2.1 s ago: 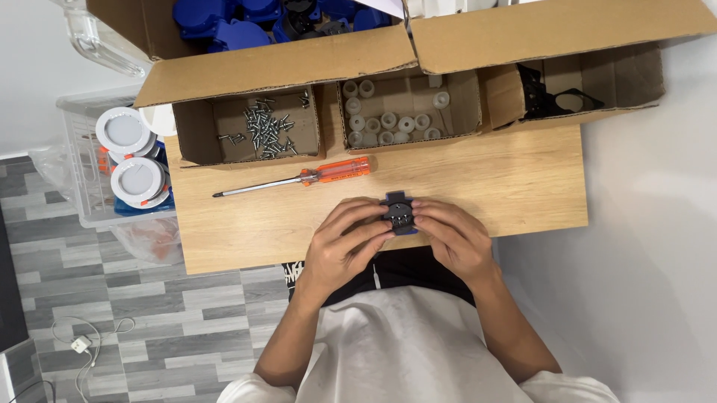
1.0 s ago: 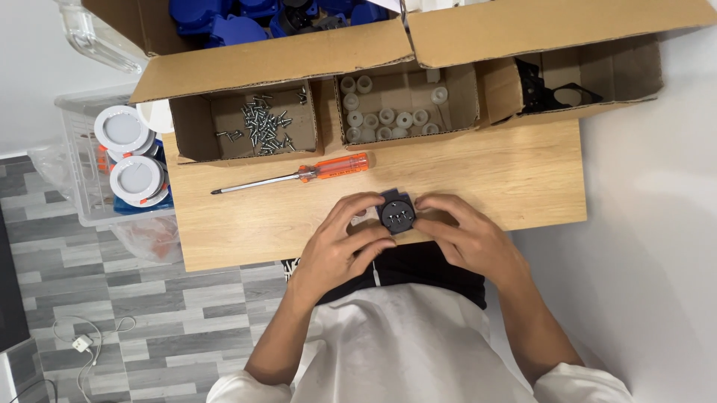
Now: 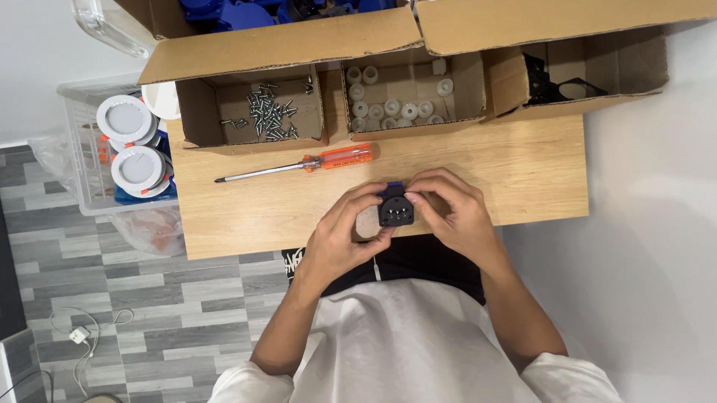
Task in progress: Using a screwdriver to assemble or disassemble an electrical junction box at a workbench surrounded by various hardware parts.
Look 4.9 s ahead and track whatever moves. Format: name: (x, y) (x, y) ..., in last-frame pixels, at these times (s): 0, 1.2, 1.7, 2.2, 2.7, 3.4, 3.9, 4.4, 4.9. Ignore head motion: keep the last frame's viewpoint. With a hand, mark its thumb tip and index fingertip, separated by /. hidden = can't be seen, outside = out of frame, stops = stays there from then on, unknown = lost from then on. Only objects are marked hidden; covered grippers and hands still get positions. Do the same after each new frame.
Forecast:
blue lidded socket with black insert: (395, 206) (396, 208) (398, 209) (402, 211) (407, 199) (392, 202) (383, 203) (383, 208) (356, 211)
white junction box housing: hidden hidden hidden hidden hidden outside outside outside (423, 196)
left hand: (393, 224)/(385, 198) (393, 221)/(383, 195) (394, 224)/(382, 197) (389, 205)/(394, 199) (406, 229)/(397, 180) (398, 226)/(388, 185) (392, 229)/(370, 188) (393, 234)/(368, 188) (372, 238)/(342, 186)
right hand: (408, 193)/(403, 192) (409, 190)/(403, 192) (411, 194)/(407, 188) (414, 196)/(413, 190) (428, 189)/(432, 178) (434, 180)/(435, 164) outside outside (424, 229)/(437, 162)

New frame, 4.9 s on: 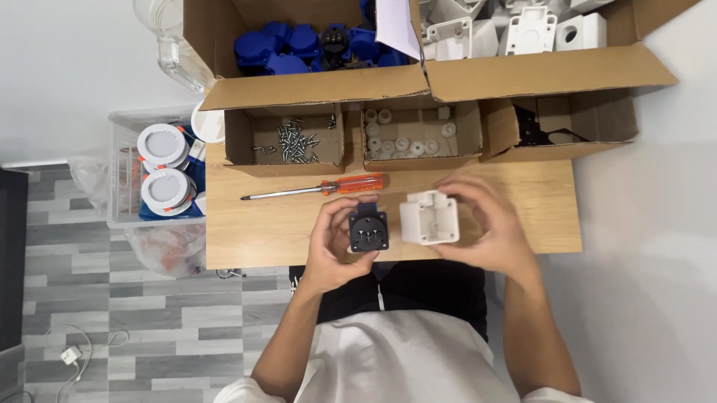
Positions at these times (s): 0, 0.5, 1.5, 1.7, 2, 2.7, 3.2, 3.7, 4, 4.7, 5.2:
blue lidded socket with black insert: (367, 228) (370, 237) (401, 229) (401, 227) (401, 227) (401, 229) (401, 227) (399, 224) (396, 223) (392, 221) (385, 219)
white junction box housing: (429, 218) (403, 228) (403, 232) (403, 231) (403, 230) (401, 233) (403, 231) (395, 230) (391, 226) (384, 228) (382, 228)
small white round plug: hidden hidden hidden hidden hidden hidden hidden hidden hidden (385, 140) (438, 212)
left hand: (381, 254)/(357, 205) (380, 263)/(356, 211) (408, 246)/(406, 209) (408, 247)/(407, 208) (409, 250)/(406, 208) (408, 251)/(405, 213) (407, 249)/(408, 211) (408, 253)/(407, 218) (401, 245)/(404, 220) (400, 244)/(400, 220) (397, 241)/(386, 199)
right hand: (428, 248)/(442, 188) (402, 251)/(402, 201) (405, 251)/(401, 197) (404, 251)/(401, 195) (404, 253)/(406, 192) (402, 250)/(405, 196) (401, 251)/(405, 197) (421, 163)/(411, 136) (394, 132)/(398, 123) (391, 154)/(389, 143) (438, 225)/(443, 203)

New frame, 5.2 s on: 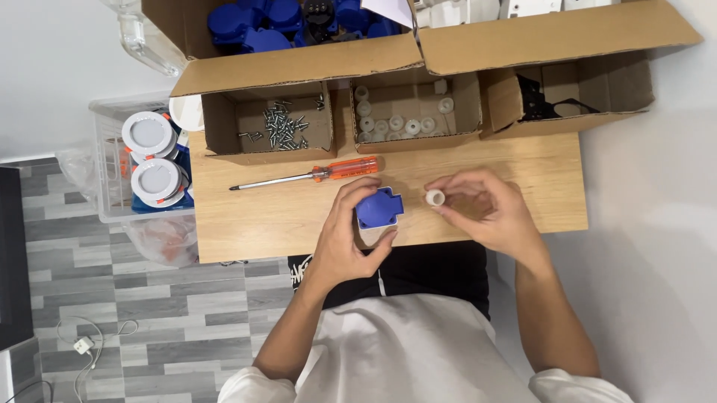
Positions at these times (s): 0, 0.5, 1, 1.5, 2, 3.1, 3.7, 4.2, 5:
blue lidded socket with black insert: (379, 208) (379, 209) (378, 215) (378, 223) (376, 235) (346, 258) (378, 217) (380, 211) (380, 208)
white junction box housing: (376, 217) (377, 216) (378, 218) (378, 223) (382, 219) (345, 259) (376, 224) (378, 217) (378, 213)
small white round plug: (435, 198) (428, 203) (411, 211) (410, 216) (405, 215) (373, 254) hidden hidden hidden
orange-handled screwdriver: (317, 174) (317, 174) (317, 174) (317, 174) (317, 174) (324, 190) (337, 129) (311, 112) (396, 123)
left hand: (393, 230)/(379, 187) (391, 226)/(373, 189) (392, 231)/(374, 193) (392, 237)/(375, 202) (390, 242)/(370, 219) (358, 277)/(345, 237) (388, 238)/(378, 199) (389, 231)/(381, 188) (372, 222)/(356, 184)
right hand: (436, 211)/(440, 188) (428, 212)/(423, 197) (416, 217)/(409, 201) (413, 220)/(409, 211) (407, 219)/(404, 209) (362, 200)/(352, 191) (379, 147)/(377, 127) (325, 120)/(326, 104) (457, 136)/(471, 118)

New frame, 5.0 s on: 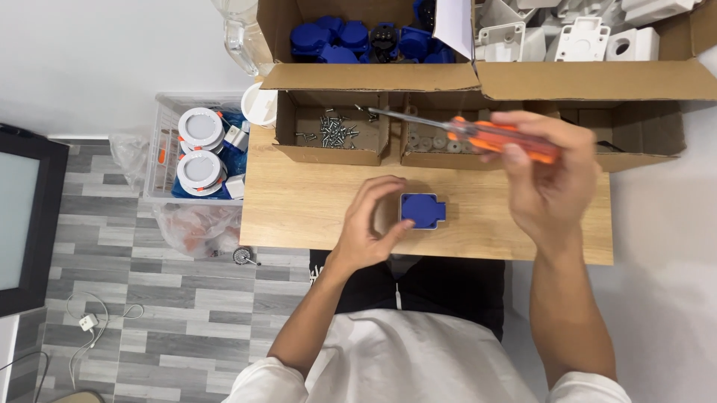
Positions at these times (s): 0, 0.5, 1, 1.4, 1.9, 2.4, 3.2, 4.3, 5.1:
orange-handled screwdriver: (458, 128) (514, 203) (514, 214) (510, 219) (534, 218) (561, 177) (541, 159) (489, 155) (481, 151)
small silver screw: (360, 107) (381, 182) (384, 202) (384, 206) (417, 226) (411, 267) (462, 196) hidden hidden
left hand: (413, 221)/(403, 185) (381, 201)/(364, 175) (390, 205)/(386, 194) (389, 208)/(389, 201) (427, 235)/(420, 213) (445, 240)/(433, 187) stops
right hand: (511, 145)/(526, 130) (609, 221)/(614, 203) (604, 226)/(609, 212) (591, 238)/(597, 234) (627, 232)/(678, 178) (687, 108)/(672, 71) (626, 127)/(641, 63) (428, 161)/(471, 109) (445, 159)/(466, 110)

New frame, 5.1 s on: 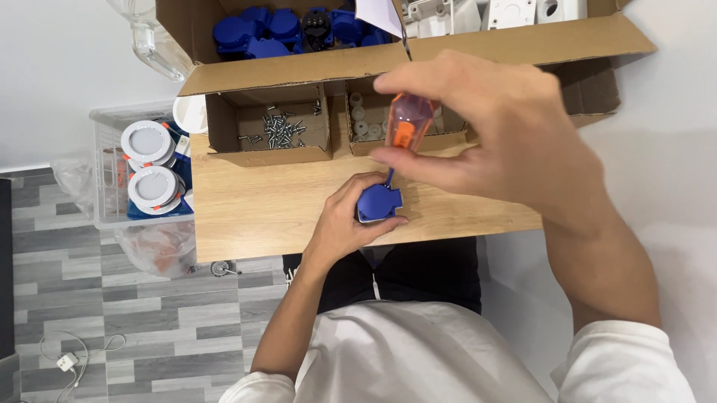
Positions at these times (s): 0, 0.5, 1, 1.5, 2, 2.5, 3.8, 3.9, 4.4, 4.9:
orange-handled screwdriver: (403, 138) (404, 145) (410, 137) (413, 156) (412, 152) (405, 152) (410, 159) (408, 151) (396, 163) (403, 156)
left hand: (405, 222)/(385, 181) (405, 222)/(385, 181) (405, 223)/(385, 181) (406, 223)/(386, 181) (406, 222)/(386, 181) (405, 223)/(379, 188) (406, 223)/(386, 181) (406, 222)/(385, 181) (404, 223)/(374, 204) (407, 222)/(384, 182)
right hand: (372, 149)/(381, 95) (384, 168)/(362, 89) (370, 143)/(380, 91) (415, 150)/(367, 122) (381, 171)/(391, 134) (377, 161)/(366, 112) (411, 173)/(372, 125) (389, 172)/(382, 123) (345, 185)/(359, 126) (372, 162)/(364, 122)

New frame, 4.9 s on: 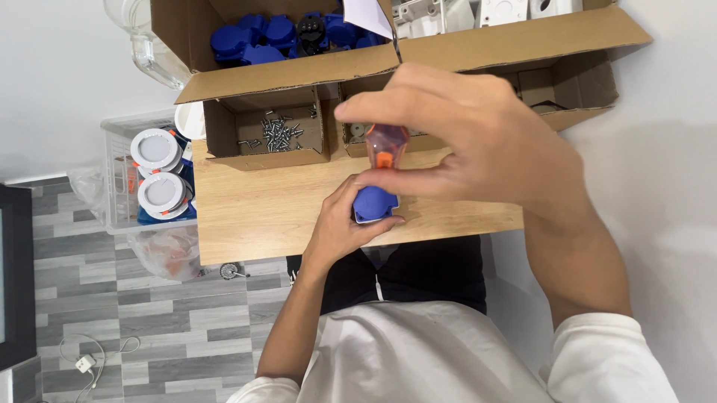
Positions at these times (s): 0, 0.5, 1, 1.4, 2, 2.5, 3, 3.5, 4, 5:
orange-handled screwdriver: (384, 154) (391, 156) (380, 153) (384, 141) (386, 165) (432, 142) (276, 114) (291, 114) (423, 163) (454, 212)
small silver screw: hidden hidden hidden hidden hidden hidden hidden hidden (287, 164) (317, 211)
left hand: (403, 222)/(380, 182) (403, 222)/(382, 180) (403, 221)/(380, 181) (402, 216)/(373, 185) (402, 219)/(377, 181) (401, 220)/(376, 183) (397, 221)/(376, 180) (395, 222)/(373, 178) (310, 202)/(293, 179) (324, 215)/(323, 207)
right hand: (355, 162)/(343, 122) (392, 173)/(332, 131) (357, 161)/(346, 116) (367, 129)/(355, 117) (405, 166)/(383, 131) (469, 148)/(459, 107) (292, 129)/(304, 116) (301, 120)/(318, 110) (461, 171)/(513, 154) (491, 223)/(531, 206)

